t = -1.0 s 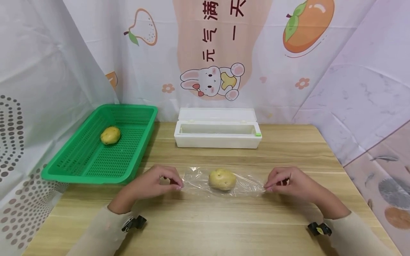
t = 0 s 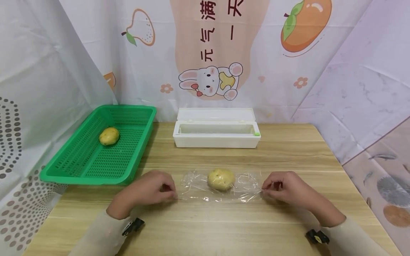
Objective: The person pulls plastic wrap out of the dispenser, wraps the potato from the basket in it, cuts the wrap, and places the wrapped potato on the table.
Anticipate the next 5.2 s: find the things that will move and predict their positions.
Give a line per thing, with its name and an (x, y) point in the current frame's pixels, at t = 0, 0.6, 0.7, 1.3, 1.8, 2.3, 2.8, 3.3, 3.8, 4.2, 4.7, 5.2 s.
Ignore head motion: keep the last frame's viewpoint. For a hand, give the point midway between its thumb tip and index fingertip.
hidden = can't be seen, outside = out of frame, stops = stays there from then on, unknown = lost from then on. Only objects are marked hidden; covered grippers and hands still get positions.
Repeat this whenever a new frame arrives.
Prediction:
left hand: (173, 196) (199, 182) (198, 181) (195, 179) (196, 180) (203, 181) (209, 181) (208, 182) (205, 181) (205, 180) (202, 179) (210, 181)
right hand: (265, 193) (240, 183) (242, 183) (242, 186) (242, 186) (237, 181) (233, 187) (233, 182) (235, 187) (235, 187) (234, 178) (229, 182)

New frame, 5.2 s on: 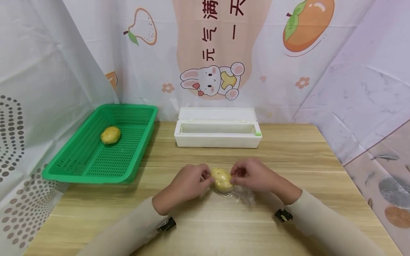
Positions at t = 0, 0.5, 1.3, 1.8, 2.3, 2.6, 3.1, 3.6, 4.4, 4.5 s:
left hand: (211, 180) (214, 177) (212, 171) (212, 178) (215, 176) stops
right hand: (230, 181) (230, 186) (227, 188) (229, 201) (222, 208) (220, 210) (221, 209) (218, 206) (223, 192) (224, 192)

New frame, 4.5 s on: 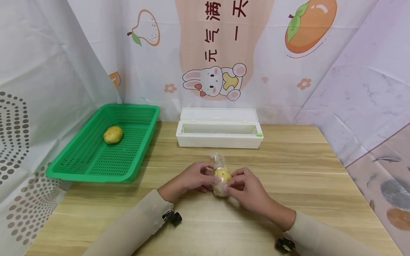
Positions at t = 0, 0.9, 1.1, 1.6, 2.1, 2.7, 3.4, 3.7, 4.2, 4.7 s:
right hand: (225, 192) (228, 183) (228, 179) (224, 179) (226, 180) (228, 165) (224, 163) (227, 163) (226, 165) (225, 167)

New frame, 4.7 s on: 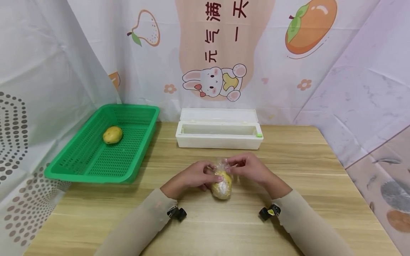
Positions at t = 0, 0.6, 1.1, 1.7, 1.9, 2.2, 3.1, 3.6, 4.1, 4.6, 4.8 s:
yellow potato: (222, 185) (222, 185) (221, 185) (221, 186) (220, 186) (220, 186) (221, 185) (222, 184) (221, 170) stops
clear plastic wrap sheet: (222, 182) (222, 184) (221, 184) (221, 185) (220, 185) (220, 185) (221, 185) (222, 184) (221, 170) stops
left hand: (218, 176) (219, 178) (219, 175) (218, 178) (218, 178) (218, 178) (216, 174) (214, 174) (211, 166) (213, 164) (212, 162)
right hand: (225, 168) (225, 177) (223, 180) (223, 182) (223, 187) (223, 189) (224, 186) (225, 184) (227, 169) stops

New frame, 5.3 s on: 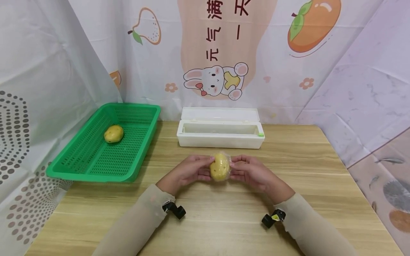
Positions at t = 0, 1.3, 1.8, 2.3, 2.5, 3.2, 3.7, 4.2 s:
yellow potato: (220, 167) (221, 172) (224, 169) (236, 168) (252, 168) (304, 172) stops
clear plastic wrap sheet: (221, 166) (221, 172) (224, 169) (236, 168) (252, 168) (304, 172) stops
left hand: (214, 162) (215, 169) (217, 170) (216, 169) (214, 169) (213, 170) stops
right hand: (230, 165) (226, 166) (221, 172) (237, 170) (253, 170) (306, 171) (309, 172) (313, 165)

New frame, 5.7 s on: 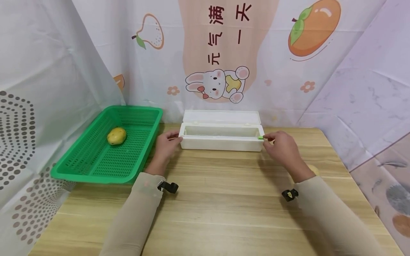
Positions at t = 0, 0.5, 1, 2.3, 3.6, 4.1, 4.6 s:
small green cutter slider: (261, 137) (258, 137) (245, 137) (182, 135) hidden hidden hidden
left hand: (179, 135) (178, 135) (178, 136) (178, 135) (186, 130) stops
right hand: (265, 140) (263, 139) (248, 139) (186, 144) (253, 132) (252, 137) (254, 137)

